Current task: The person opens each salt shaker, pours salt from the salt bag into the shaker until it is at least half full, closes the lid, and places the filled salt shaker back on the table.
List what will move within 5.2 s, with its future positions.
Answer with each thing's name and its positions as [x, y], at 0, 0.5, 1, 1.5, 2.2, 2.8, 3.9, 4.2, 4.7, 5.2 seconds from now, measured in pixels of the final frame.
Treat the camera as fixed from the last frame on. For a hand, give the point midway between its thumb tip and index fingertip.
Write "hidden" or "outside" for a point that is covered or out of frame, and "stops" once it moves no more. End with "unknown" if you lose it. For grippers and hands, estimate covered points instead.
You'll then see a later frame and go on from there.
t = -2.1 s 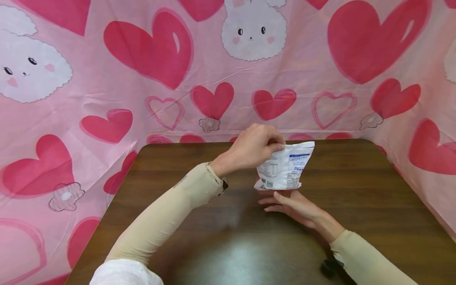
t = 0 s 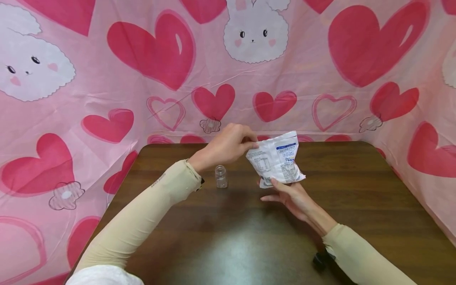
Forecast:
white and blue salt bag: [276, 161] [269, 154] [263, 152] [255, 151] [249, 150] [246, 153] [242, 155] stops
left hand: [259, 146] [249, 141] [240, 144] [230, 147] [223, 149] [220, 154] [217, 158] stops
right hand: [270, 175] [265, 169] [266, 160] [260, 159] [254, 158] [252, 159] [249, 161] stops

